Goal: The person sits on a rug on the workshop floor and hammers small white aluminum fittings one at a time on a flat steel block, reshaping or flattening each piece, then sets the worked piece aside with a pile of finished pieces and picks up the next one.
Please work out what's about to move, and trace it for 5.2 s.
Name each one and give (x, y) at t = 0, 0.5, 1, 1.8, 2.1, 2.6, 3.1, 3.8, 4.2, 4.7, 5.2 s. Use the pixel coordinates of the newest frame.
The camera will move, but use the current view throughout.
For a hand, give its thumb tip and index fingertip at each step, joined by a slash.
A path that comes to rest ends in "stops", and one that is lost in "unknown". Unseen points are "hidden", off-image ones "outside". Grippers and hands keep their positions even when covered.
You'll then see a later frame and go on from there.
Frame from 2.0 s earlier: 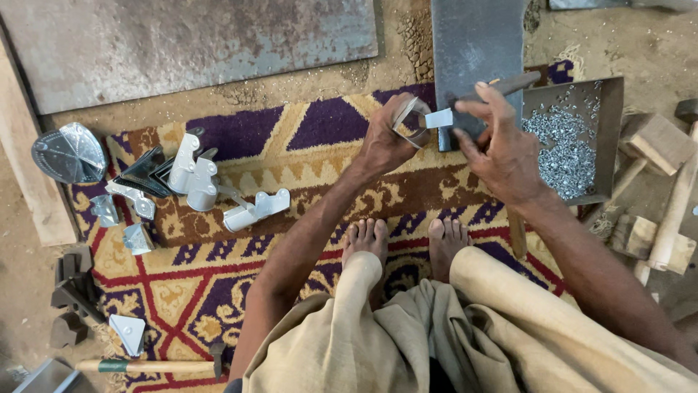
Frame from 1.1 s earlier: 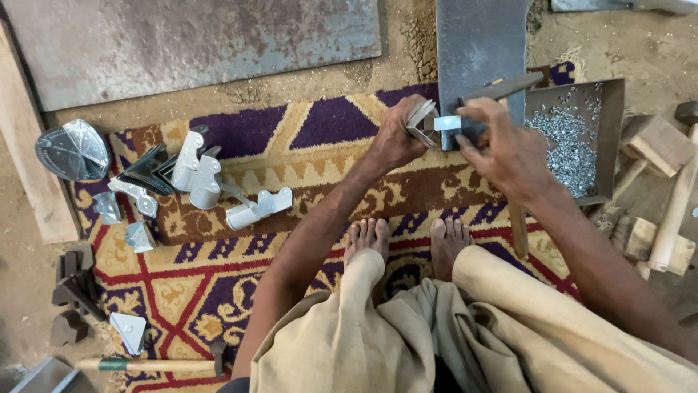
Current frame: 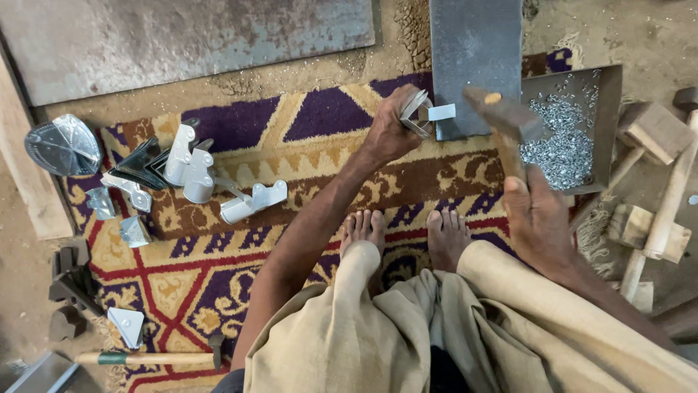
cross-peen hammer with wooden handle: (504, 116) (495, 95) (469, 107) (514, 89) (558, 76) (524, 78) (543, 74) (495, 88) stops
scalloped aluminum fitting with tab: (418, 112) (417, 111) (417, 111) (420, 99) (449, 78) (444, 68) (438, 78) (406, 88) (372, 128) (275, 166) (243, 153)
left hand: (428, 124)/(426, 109) (428, 123)/(424, 112) (424, 124)/(425, 107) (430, 106)/(420, 73) (447, 105)/(439, 49) (446, 49)/(439, 45) (431, 47)/(430, 54) (393, 48)/(416, 48) (387, 85)/(393, 101) (290, 173)/(264, 139) (312, 222)/(320, 195)
right hand: (513, 173)/(508, 181) (513, 170)/(503, 189) (495, 176)/(504, 181) (515, 169)/(511, 179) (545, 167)/(530, 186) (529, 166)/(516, 191) (551, 172)/(538, 191) (508, 150)/(492, 178) (517, 149)/(500, 155) (686, 25)/outside outside

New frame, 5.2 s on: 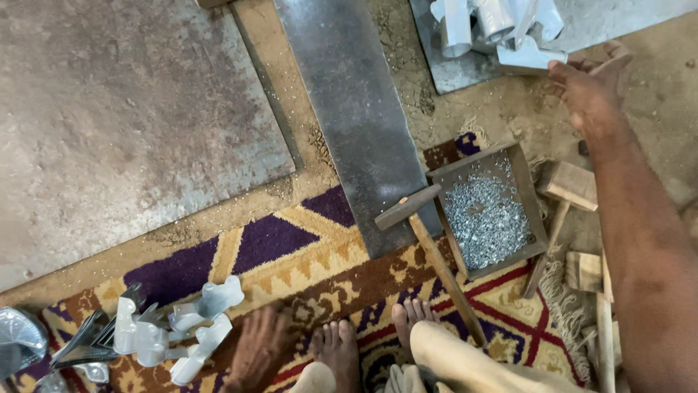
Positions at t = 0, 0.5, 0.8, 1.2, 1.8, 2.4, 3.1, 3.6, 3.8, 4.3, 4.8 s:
scalloped aluminum fitting with tab: (530, 58) (521, 77) (515, 88) (308, 268) (322, 288) (322, 288) (322, 282) (319, 269) (294, 273) (315, 294) (315, 290)
left hand: (283, 339)/(284, 308) (263, 316)/(252, 296) (217, 298)/(225, 270) (285, 275)/(284, 234) (206, 246)/(209, 236) (197, 231)/(190, 230) (339, 305)/(290, 281) (324, 292)/(299, 277) (296, 287)/(278, 274) (300, 283)/(310, 271) (309, 286)/(305, 269)
right hand: (549, 66)/(603, 41) (391, 311)/(387, 287) (392, 309)/(394, 294) (462, 221)/(465, 223) (464, 225)/(467, 226) (471, 219)/(481, 219) (404, 310)/(381, 302) (389, 319)/(387, 312) (388, 286)/(386, 279) (373, 253)/(373, 229) (376, 255)/(384, 225)

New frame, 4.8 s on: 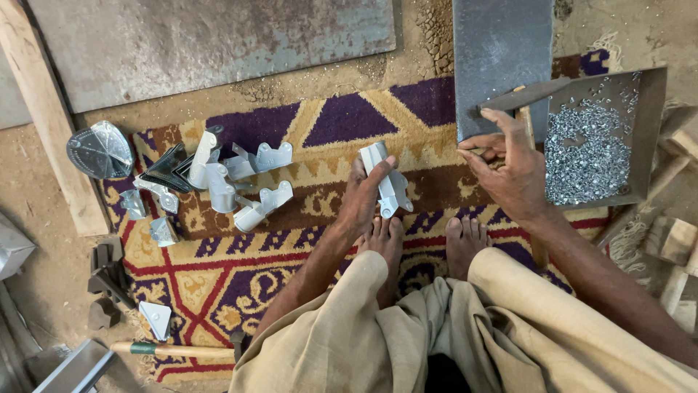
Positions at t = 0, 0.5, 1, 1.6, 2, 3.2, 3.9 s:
scalloped aluminum fitting with tab: (384, 178) (399, 180) (448, 220) (466, 238) (467, 227) (486, 214) (440, 164)
left hand: (387, 163)/(379, 156) (414, 191)/(389, 145) (458, 216)/(456, 165) (468, 216)/(469, 200) (464, 208)/(470, 202) (490, 234)/(477, 212) (446, 177)/(437, 154)
right hand: (463, 152)/(490, 114) (469, 162)/(506, 124) (471, 193)/(467, 206) (507, 206)/(487, 222) (504, 198)/(496, 193) (537, 151)/(510, 164) (510, 178)/(546, 156)

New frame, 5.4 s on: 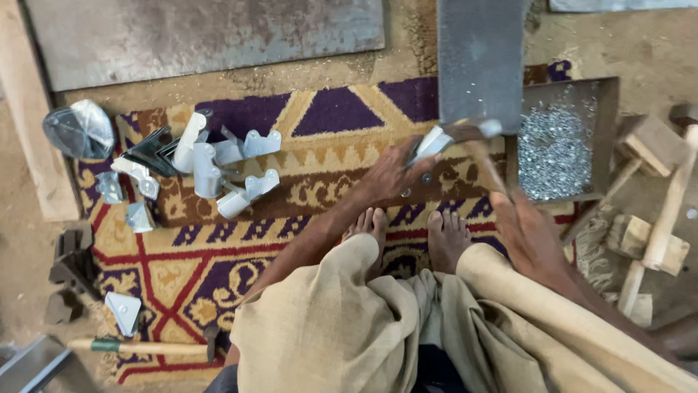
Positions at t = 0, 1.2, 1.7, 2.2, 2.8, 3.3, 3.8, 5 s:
cross-peen hammer with wooden handle: (469, 131) (540, 82) (616, 102) outside (474, 105) (498, 113) (505, 90) (505, 90)
scalloped aluminum fitting with tab: (430, 147) (428, 145) (429, 145) (429, 143) (427, 142) (427, 143) (407, 148) (417, 135)
left hand: (431, 160)/(426, 142) (438, 163)/(428, 137) (431, 164)/(423, 144) (432, 162)/(426, 142) (437, 161)/(428, 135) (429, 158)/(418, 126) (419, 169)/(400, 125) (440, 137)/(419, 114)
right hand: (499, 203)/(500, 193) (531, 189)/(523, 207) (553, 199)/(540, 209) (572, 199)/(550, 203) (512, 178)/(516, 200) (515, 194)/(513, 218) (505, 167)/(532, 157) (434, 161)/(436, 146)

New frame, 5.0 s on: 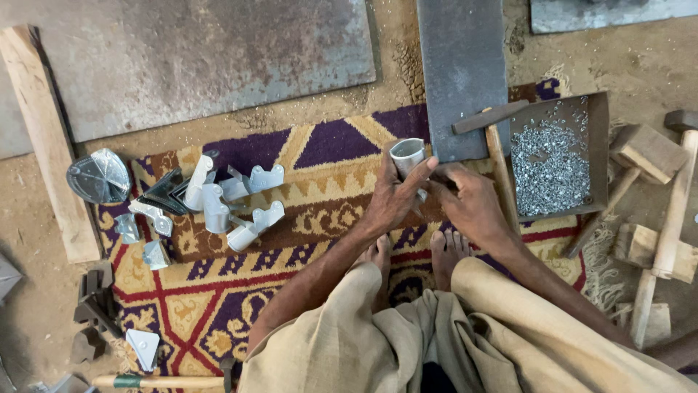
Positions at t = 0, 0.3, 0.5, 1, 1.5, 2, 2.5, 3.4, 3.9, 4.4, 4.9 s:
cross-peen hammer with wooden handle: (490, 117) (490, 117) (490, 117) (490, 117) (576, 73) (488, 99) (498, 103) (483, 100) (504, 89) (436, 82) (488, 101)
scalloped aluminum fitting with tab: (410, 164) (420, 192) (419, 199) (465, 167) (453, 82) (456, 83) (458, 85) (456, 85) (450, 84) (412, 105) (409, 119)
left hand: (430, 167)/(411, 143) (419, 165)/(409, 158) (425, 164)/(434, 182) (458, 175)/(458, 141) (472, 95)/(460, 71) (473, 104)/(467, 72) (459, 101)/(459, 69) (460, 105)/(463, 74) (459, 98)/(453, 60) (421, 115)/(414, 91) (424, 134)/(415, 110)
right hand: (428, 188)/(429, 173) (434, 192)/(439, 184) (434, 191)/(439, 190) (475, 174)/(463, 175) (574, 178)/(558, 205) (521, 176)/(522, 171) (514, 175)/(508, 172) (514, 175)/(509, 184) (518, 169)/(510, 193) (474, 151)/(478, 166) (503, 172)/(486, 196)

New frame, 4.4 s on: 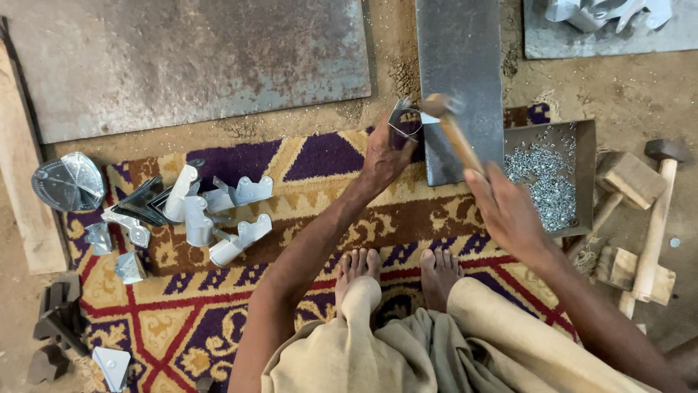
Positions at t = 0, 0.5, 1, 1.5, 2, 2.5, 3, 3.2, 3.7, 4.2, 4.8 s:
cross-peen hammer with wooden handle: (440, 107) (489, 129) (492, 131) (492, 131) (492, 131) (492, 131) (492, 131) (492, 131) (492, 131) (474, 156) (492, 146)
scalloped aluminum fitting with tab: (407, 122) (404, 137) (416, 166) (411, 162) (396, 148) (402, 152) (409, 147) stops
left hand: (415, 132)/(410, 108) (418, 152)/(410, 128) (428, 167)/(423, 144) (421, 159)/(419, 151) (413, 153)/(409, 142) (416, 160)/(412, 147) (426, 162)/(423, 146) (423, 164)/(421, 151) (419, 158)/(417, 149) stops
right hand: (470, 174)/(473, 188) (496, 195)/(478, 217) (519, 227)/(528, 228) (534, 216)/(538, 215) (513, 172)/(515, 171) (439, 171)/(448, 135) (445, 156)/(453, 121) (442, 159)/(449, 123) (476, 196)/(519, 173) (493, 218)/(489, 231) (504, 212)/(496, 220)

